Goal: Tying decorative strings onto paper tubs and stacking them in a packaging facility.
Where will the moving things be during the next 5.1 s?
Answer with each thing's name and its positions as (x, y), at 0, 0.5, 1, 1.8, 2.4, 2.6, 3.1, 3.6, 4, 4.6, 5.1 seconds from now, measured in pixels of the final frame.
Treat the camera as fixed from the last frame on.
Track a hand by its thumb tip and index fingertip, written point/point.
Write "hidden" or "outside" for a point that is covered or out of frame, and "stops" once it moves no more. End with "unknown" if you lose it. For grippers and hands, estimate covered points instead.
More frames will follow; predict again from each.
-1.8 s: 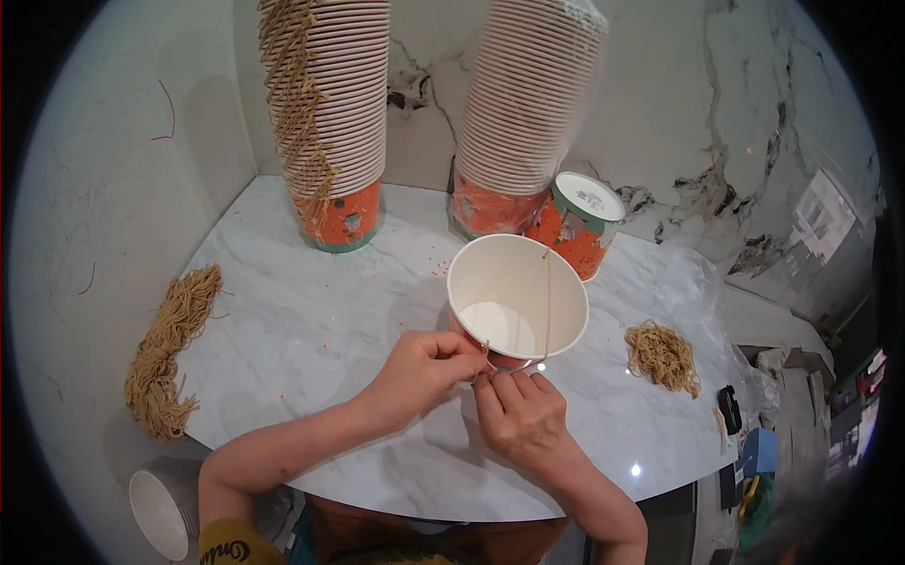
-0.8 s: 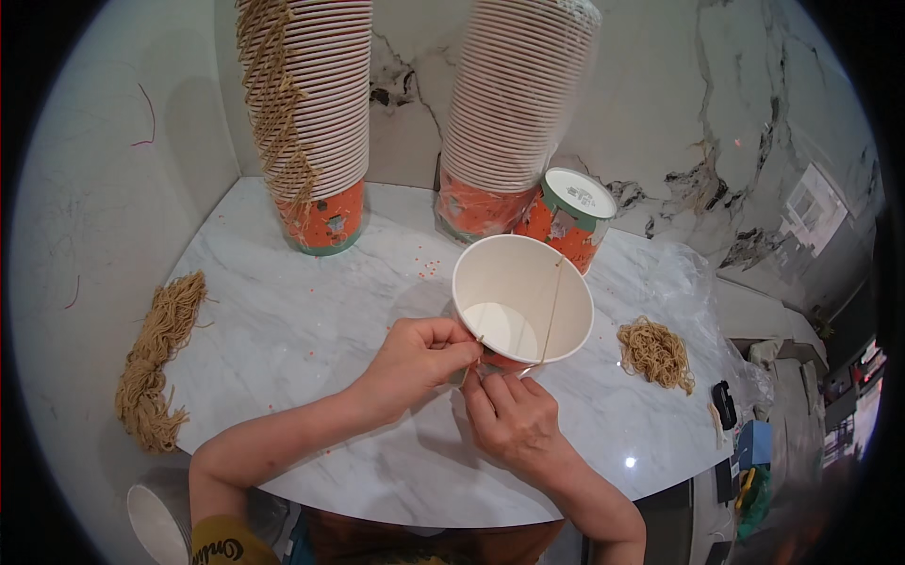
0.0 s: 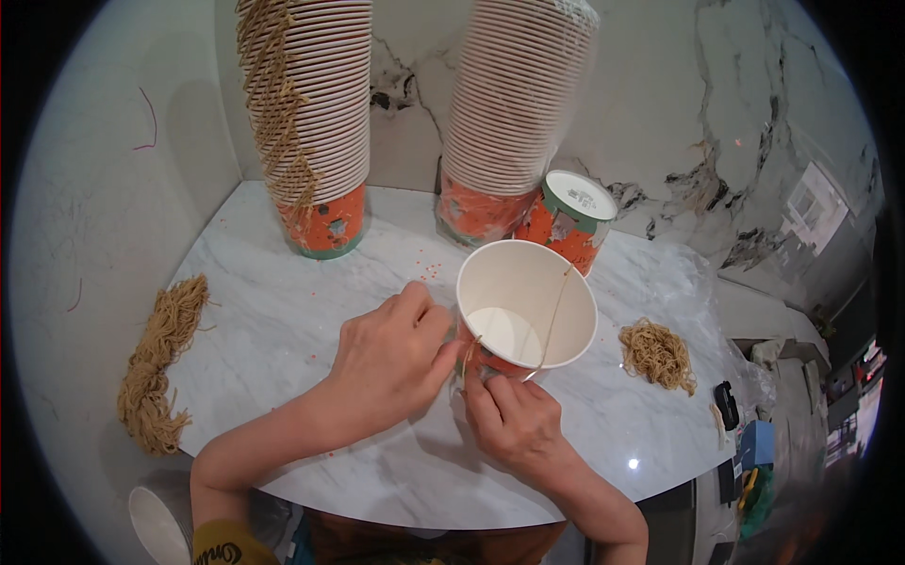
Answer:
orange Halloween paper tub: (525, 308) (516, 307) (474, 292) (464, 286) (478, 290) (497, 303) (492, 303) (490, 306) (489, 303) (489, 300) (493, 296)
tan twine string: (552, 322) (541, 329) (485, 357) (489, 354) (492, 351) hidden hidden hidden hidden hidden hidden
left hand: (443, 346)/(442, 323) (465, 361)/(479, 339) (393, 303)/(407, 292) (392, 300)/(406, 278) (451, 354)/(461, 329) (445, 347)/(446, 329) (440, 346)/(438, 325) (458, 354)/(444, 322) (440, 341)/(437, 318) (431, 330)/(443, 319) (449, 342)/(470, 313)
right hand: (483, 396)/(475, 377) (481, 389)/(483, 384) (497, 372)/(509, 381) (489, 376)/(505, 387) (475, 394)/(474, 382) (494, 391)/(483, 367) (512, 358)/(524, 334) (532, 354)/(537, 325) (525, 350)/(525, 335) (522, 351)/(528, 324) (522, 352)/(519, 328)

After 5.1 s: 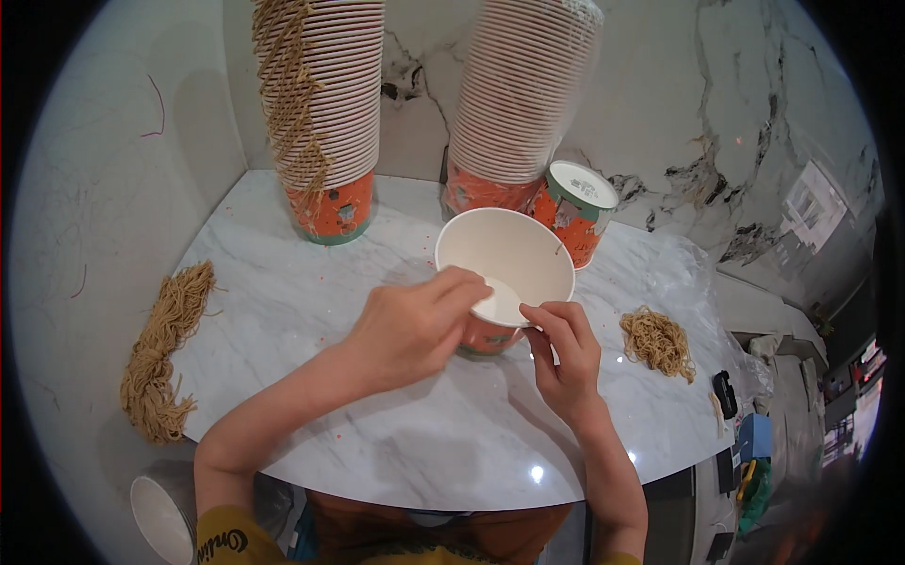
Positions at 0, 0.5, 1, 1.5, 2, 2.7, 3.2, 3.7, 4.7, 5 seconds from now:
orange Halloween paper tub: (502, 277) (494, 279) (502, 281) (490, 281) (487, 276) (486, 269) (505, 271) (506, 260) (531, 258) (531, 254)
tan twine string: hidden hidden (513, 349) (543, 284) (533, 277) (455, 326) (535, 268) (494, 252) (437, 255) (435, 254)
left hand: (459, 321)/(481, 292) (455, 315)/(450, 302) (475, 340)/(492, 322) (437, 285)/(440, 276) (428, 286)/(426, 275) (439, 278)/(433, 276) (443, 300)/(443, 292) (440, 299)/(440, 284) (450, 291)/(440, 271) (437, 277)/(437, 268)
right hand: (529, 333)/(527, 308) (539, 323)/(546, 290) (539, 334)/(534, 312) (554, 305)/(561, 289) (540, 315)/(547, 293) (518, 336)/(547, 284) (559, 298)/(557, 285) (540, 315)/(550, 308) (516, 368)/(518, 367) (518, 368)/(524, 365)

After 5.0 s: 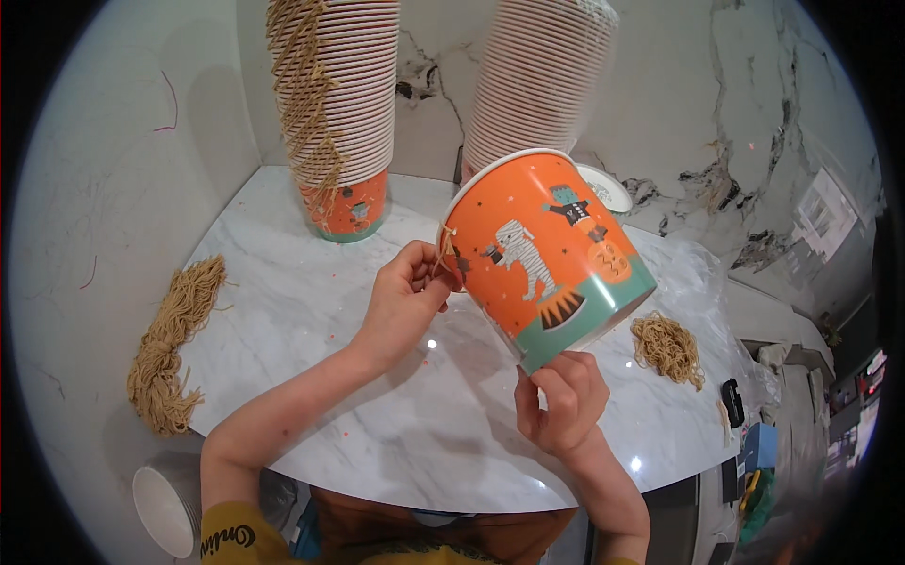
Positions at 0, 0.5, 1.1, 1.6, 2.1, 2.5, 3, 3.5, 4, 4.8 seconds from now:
orange Halloween paper tub: (544, 257) (524, 273) (506, 279) (509, 279) (535, 285) (522, 289) (509, 285) (509, 280) (496, 248) outside
tan twine string: (448, 254) (458, 239) (472, 252) (469, 247) (463, 264) (467, 253) (436, 213) (427, 255) (405, 241) outside
left hand: (449, 278)/(450, 269) (437, 262)/(443, 259) (453, 277)/(456, 273) (441, 263)/(444, 261) (455, 266)/(460, 266) (463, 258)/(459, 259) (427, 199)/(426, 186) (417, 269)/(426, 264) (386, 261)/(406, 228) (351, 3)/outside
right hand: (529, 371)/(534, 368) (600, 311)/(599, 297) (572, 310)/(556, 298) (566, 305)/(556, 303) (586, 301)/(590, 293) (563, 324)/(577, 295) (538, 334)/(554, 320) (543, 328)/(555, 309) (542, 311)/(546, 299) (562, 7)/outside

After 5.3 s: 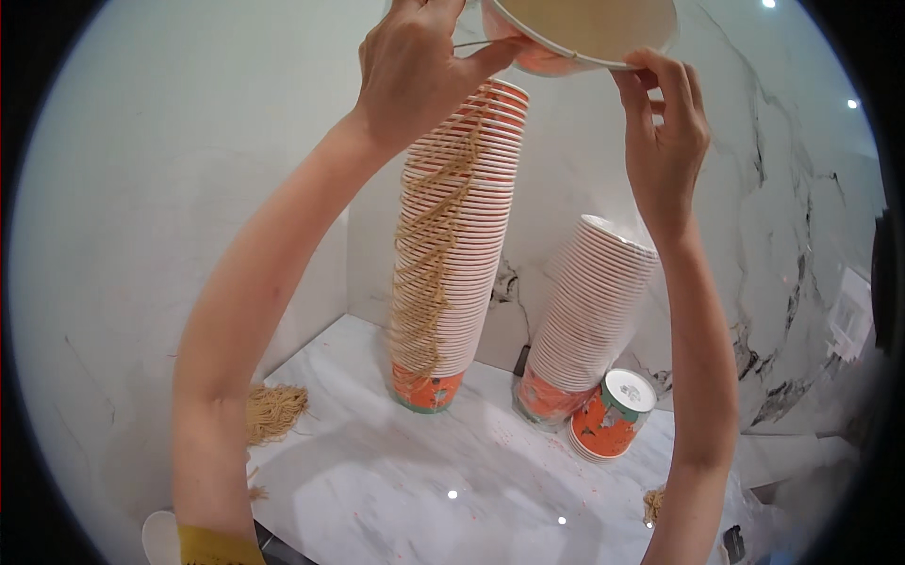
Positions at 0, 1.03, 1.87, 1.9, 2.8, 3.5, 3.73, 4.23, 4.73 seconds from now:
orange Halloween paper tub: (577, 28) (483, 57) (472, 68) (473, 69) (476, 72) stops
tan twine string: (474, 44) (466, 43) (452, 61) (454, 62) (459, 74) (446, 91) (452, 94) (447, 90) (442, 87)
left hand: (525, 47)/outside (459, 57)/(436, 57) (425, 69)/(422, 80) (426, 70)/(423, 80) (438, 80)/(423, 77) (414, 101)/(407, 104) (394, 165)/(390, 172) (374, 187)/(374, 174) (394, 97)/(401, 68)
right hand: (617, 70)/(628, 58) (533, 51)/(528, 48) (523, 66)/(513, 64) (525, 71)/(516, 69) (524, 112)/(527, 74) (506, 212)/(506, 149) (491, 347)/(465, 312) (534, 492)/(518, 471) (569, 263)/(561, 244)

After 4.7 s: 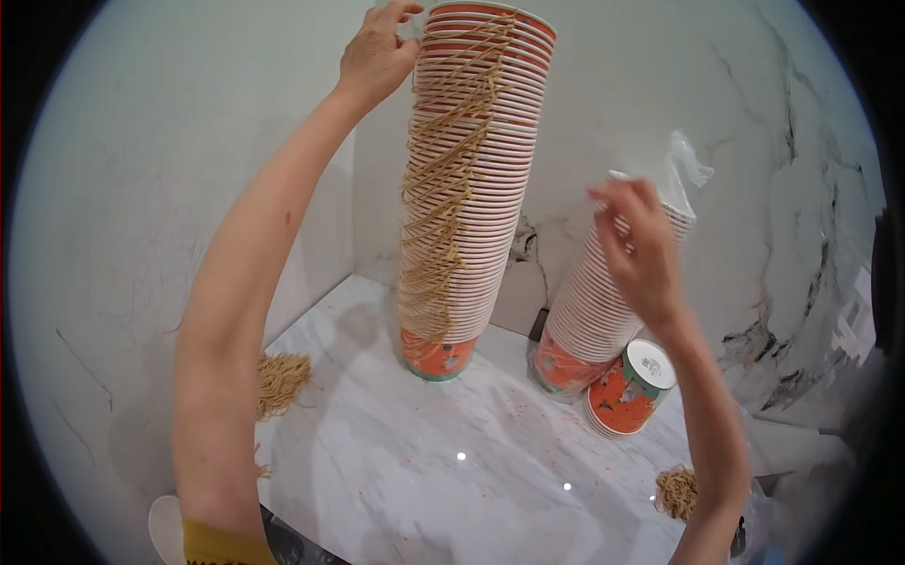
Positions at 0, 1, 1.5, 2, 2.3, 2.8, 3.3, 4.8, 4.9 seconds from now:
tan twine string: (460, 27) hidden hidden hidden hidden (452, 21) (424, 11) hidden hidden
left hand: (405, 36)/(412, 6) (431, 26)/(436, 14) (416, 24)/(415, 21) (411, 12)/(405, 12) (419, 39)/(413, 42) (407, 28)/(400, 26) (395, 12)/(392, 13) (539, 415)/(556, 382) (560, 442)/(577, 417)
right hand: (606, 221)/(598, 198) (547, 32)/(537, 23) (550, 19)/(538, 21) (559, 36)/(542, 30) (546, 36)/(533, 23) (540, 36)/(530, 13) (568, 64)/(549, 27) (607, 465)/(604, 454) (635, 445)/(636, 439)

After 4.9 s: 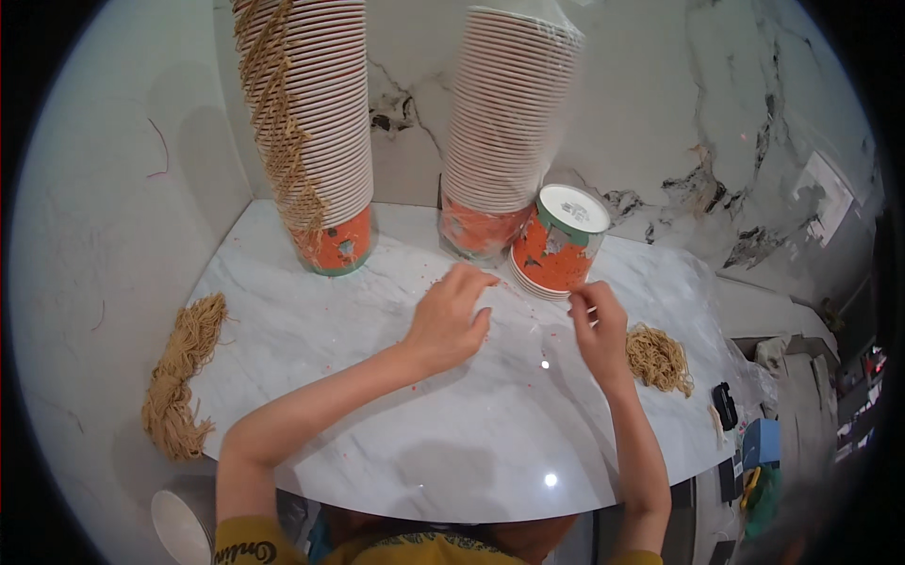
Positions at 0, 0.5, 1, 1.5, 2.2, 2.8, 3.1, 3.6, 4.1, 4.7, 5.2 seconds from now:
orange Halloween paper tub: (560, 237) (572, 238) (568, 243) (573, 247) (609, 217) (550, 293) (507, 280) (489, 278) (495, 294) (510, 294) (507, 275)
left hand: (482, 309)/(492, 277) (569, 242)/(573, 227) (562, 238)/(565, 235) (568, 246)/(571, 243) (627, 271)/(625, 263) (498, 290)/(502, 277) (431, 245)/(435, 249) (412, 249)/(414, 252) (421, 260)/(425, 263) (465, 313)/(495, 263) (471, 328)/(474, 316)
right hand: (574, 302)/(574, 296) (571, 324)/(569, 302) (567, 329)/(565, 305) (567, 333)/(564, 310) (559, 313)/(579, 286) (577, 315)/(584, 296) (578, 313)/(585, 302) (560, 300)/(551, 290) (539, 325)/(536, 315) (546, 324)/(545, 308) (548, 325)/(565, 286)

